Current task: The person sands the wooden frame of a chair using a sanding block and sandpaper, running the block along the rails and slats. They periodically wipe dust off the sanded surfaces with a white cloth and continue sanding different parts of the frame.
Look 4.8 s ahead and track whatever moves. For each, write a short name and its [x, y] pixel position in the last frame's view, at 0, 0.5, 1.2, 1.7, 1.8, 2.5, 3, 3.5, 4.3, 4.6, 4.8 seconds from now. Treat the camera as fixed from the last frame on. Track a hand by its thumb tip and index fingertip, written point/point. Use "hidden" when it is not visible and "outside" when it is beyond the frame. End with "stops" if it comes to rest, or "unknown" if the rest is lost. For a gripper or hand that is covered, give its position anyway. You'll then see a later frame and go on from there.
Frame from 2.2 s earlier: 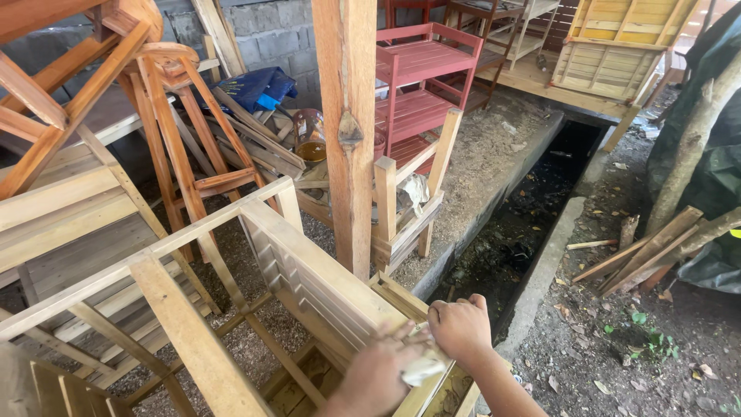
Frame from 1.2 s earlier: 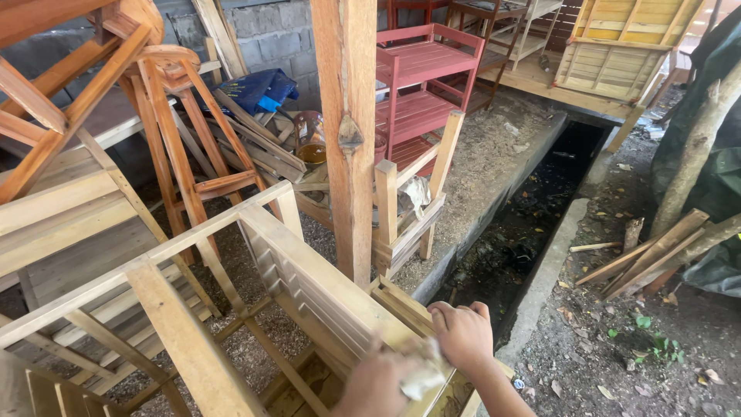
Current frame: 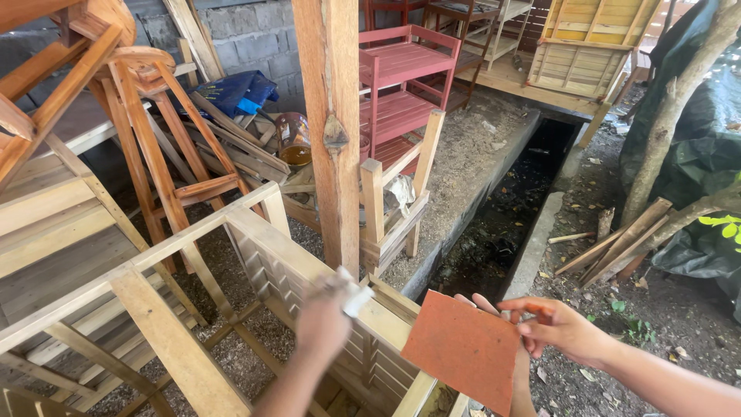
white folded sandpaper piece: [353, 294] [349, 291] [392, 322] [304, 249] [332, 278] [289, 232] [288, 231] [281, 231] [254, 205] [286, 231] [244, 196]
orange sandpaper sheet: [463, 350] [510, 356] [426, 282] [351, 260] [341, 246] [338, 247] [339, 253] [338, 255] [320, 244] stops
left hand: [345, 309]/[353, 295] [342, 303]/[343, 288] [390, 323]/[399, 301] [305, 265]/[307, 242] [327, 286]/[329, 255] [290, 244]/[292, 229] [292, 239]/[291, 223] [285, 240]/[289, 229] [261, 221]/[252, 203] [285, 238]/[285, 221] [240, 206]/[234, 195]
right hand: [517, 330]/[499, 310] [559, 310]/[524, 333] [444, 281]/[443, 264] [345, 299]/[346, 252] [337, 293]/[340, 236] [340, 300]/[329, 256] [343, 303]/[331, 270] [347, 303]/[341, 279] [313, 270]/[324, 251] [309, 277]/[321, 255] [309, 276]/[322, 253]

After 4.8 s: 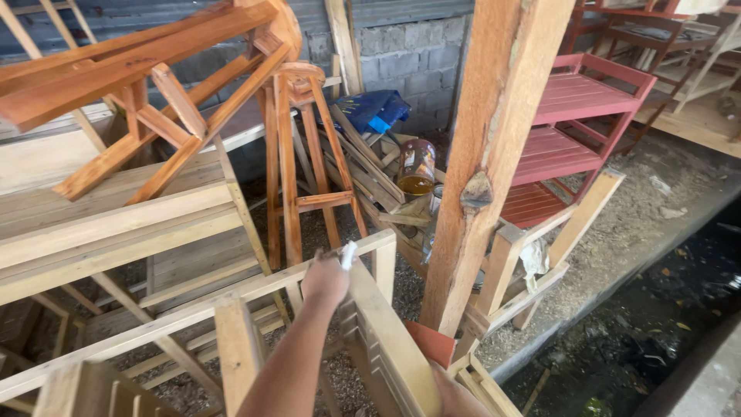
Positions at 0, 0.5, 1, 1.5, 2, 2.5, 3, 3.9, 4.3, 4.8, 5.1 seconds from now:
white folded sandpaper piece: [347, 255] [260, 403] [239, 338] [240, 329] [233, 331] [229, 344] [226, 344] [232, 365] [232, 372] [234, 373] outside
orange sandpaper sheet: [431, 345] [315, 363] [287, 403] [290, 400] [292, 397] [290, 395] [289, 391] [291, 385] [293, 392] stops
left hand: [341, 267]/[337, 250] outside/[250, 365] [233, 371]/[225, 323] [230, 361]/[232, 314] [234, 358]/[217, 316] [233, 365]/[230, 344] [230, 346]/[236, 339] [239, 367]/[248, 381] [244, 383]/[254, 374] [241, 395]/[221, 360] outside
right hand: [400, 387]/[423, 349] outside/[295, 353] outside/[275, 396] outside/[279, 398] outside/[275, 397] outside/[272, 393] outside/[272, 388] outside/[273, 386] outside/[281, 404] outside/[282, 406] outside/[280, 396]

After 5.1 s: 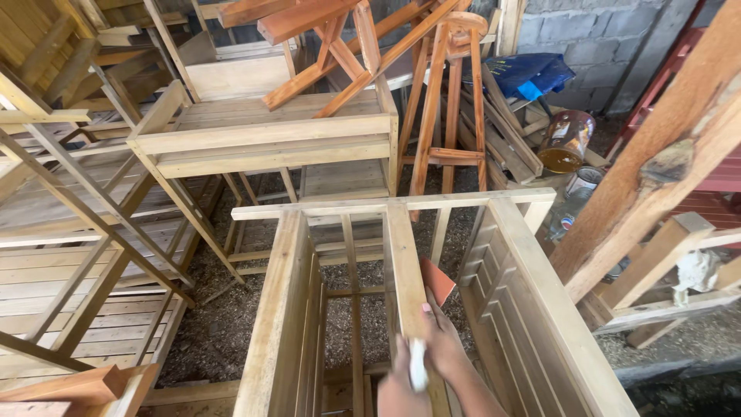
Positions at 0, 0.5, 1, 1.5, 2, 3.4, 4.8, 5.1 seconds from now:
white folded sandpaper piece: [417, 364] [427, 406] outside outside outside outside outside outside
orange sandpaper sheet: [437, 281] [442, 295] [470, 411] [478, 416] outside [470, 413] stops
left hand: [416, 364]/[398, 319] [420, 383]/[396, 333] outside/[414, 395] outside outside outside outside outside
right hand: [426, 303]/[427, 285] [425, 315]/[430, 292] outside outside outside outside outside outside

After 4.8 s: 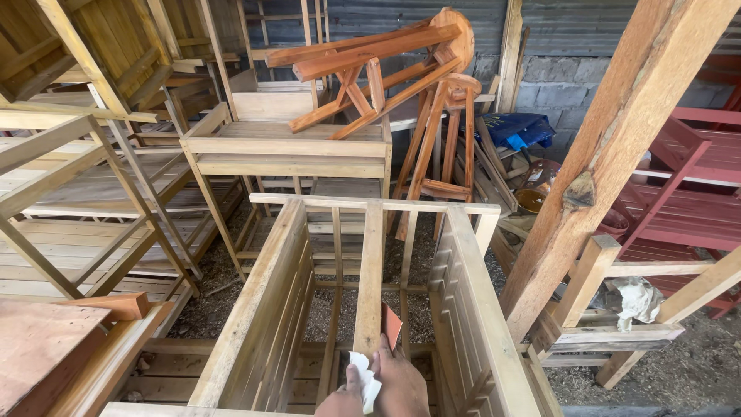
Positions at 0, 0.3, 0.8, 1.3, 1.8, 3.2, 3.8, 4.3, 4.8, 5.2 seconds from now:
white folded sandpaper piece: [366, 380] [361, 363] [366, 386] [366, 298] [369, 270] [357, 246] [363, 210] [369, 196] [372, 202] [371, 203]
orange sandpaper sheet: [391, 326] [391, 325] [392, 330] [394, 334] [385, 319] [395, 262] [389, 260] [392, 262] [391, 252] [391, 261]
left hand: [360, 376]/[349, 349] [359, 373]/[350, 336] [357, 402]/[345, 365] [366, 311]/[351, 285] [367, 281]/[368, 249] [355, 252]/[365, 238] [360, 219]/[364, 212] [364, 205]/[370, 196] [367, 212]/[374, 196] [368, 212]/[367, 207]
right hand: [378, 355]/[387, 337] [378, 353]/[385, 335] [379, 359]/[382, 340] [377, 357]/[378, 344] [375, 335]/[378, 315] [376, 274]/[391, 271] [370, 271]/[383, 272] [373, 275]/[388, 268] [372, 266]/[388, 260] [374, 272]/[387, 267]

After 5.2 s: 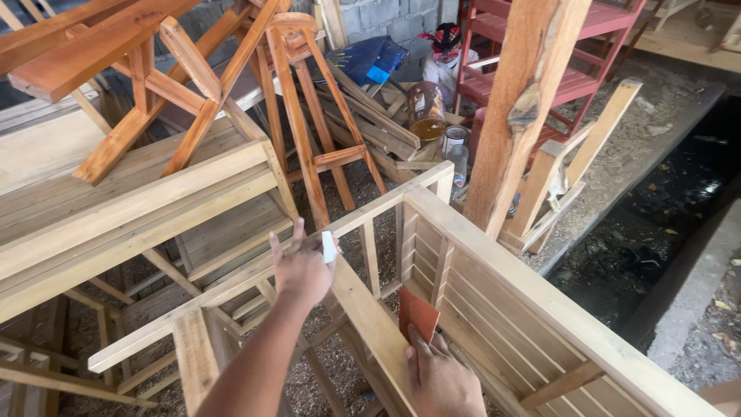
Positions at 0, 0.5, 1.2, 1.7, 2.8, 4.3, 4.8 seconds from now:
white folded sandpaper piece: [329, 247] [329, 250] [364, 312] [345, 277] [355, 301] [336, 249] [317, 252]
orange sandpaper sheet: [418, 315] [418, 317] [430, 311] [441, 312] [426, 322] [444, 324] [427, 318]
left hand: [336, 263]/[324, 253] [336, 255]/[332, 236] [362, 323]/[370, 311] [351, 294]/[348, 256] [369, 352]/[380, 301] [341, 269]/[349, 255] [327, 275]/[333, 249]
right hand: [413, 351]/[414, 325] [413, 351]/[414, 328] [418, 349]/[427, 320] [427, 350]/[438, 317] [416, 366]/[421, 334] [436, 383]/[441, 335] [416, 374]/[428, 332]

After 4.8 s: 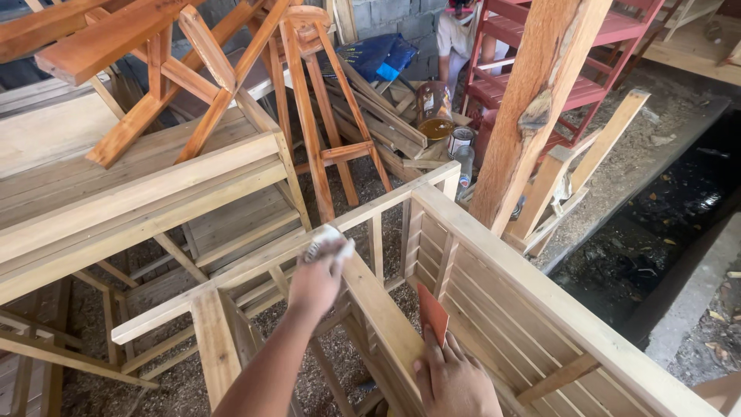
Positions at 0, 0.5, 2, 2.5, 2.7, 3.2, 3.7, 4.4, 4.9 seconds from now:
white folded sandpaper piece: [330, 243] [323, 236] [359, 282] [426, 345] [385, 292] [388, 302] [395, 312] outside outside
orange sandpaper sheet: [433, 312] [434, 321] [493, 348] [516, 387] outside outside outside outside outside
left hand: [340, 266]/[346, 242] [334, 256]/[340, 234] [379, 305]/[373, 269] [430, 376]/[427, 350] [405, 306]/[399, 287] [409, 328]/[403, 303] [416, 339]/[409, 307] outside outside
right hand: [421, 364]/[433, 325] [427, 363]/[432, 330] [500, 396]/[498, 344] outside/[519, 393] outside outside outside outside outside

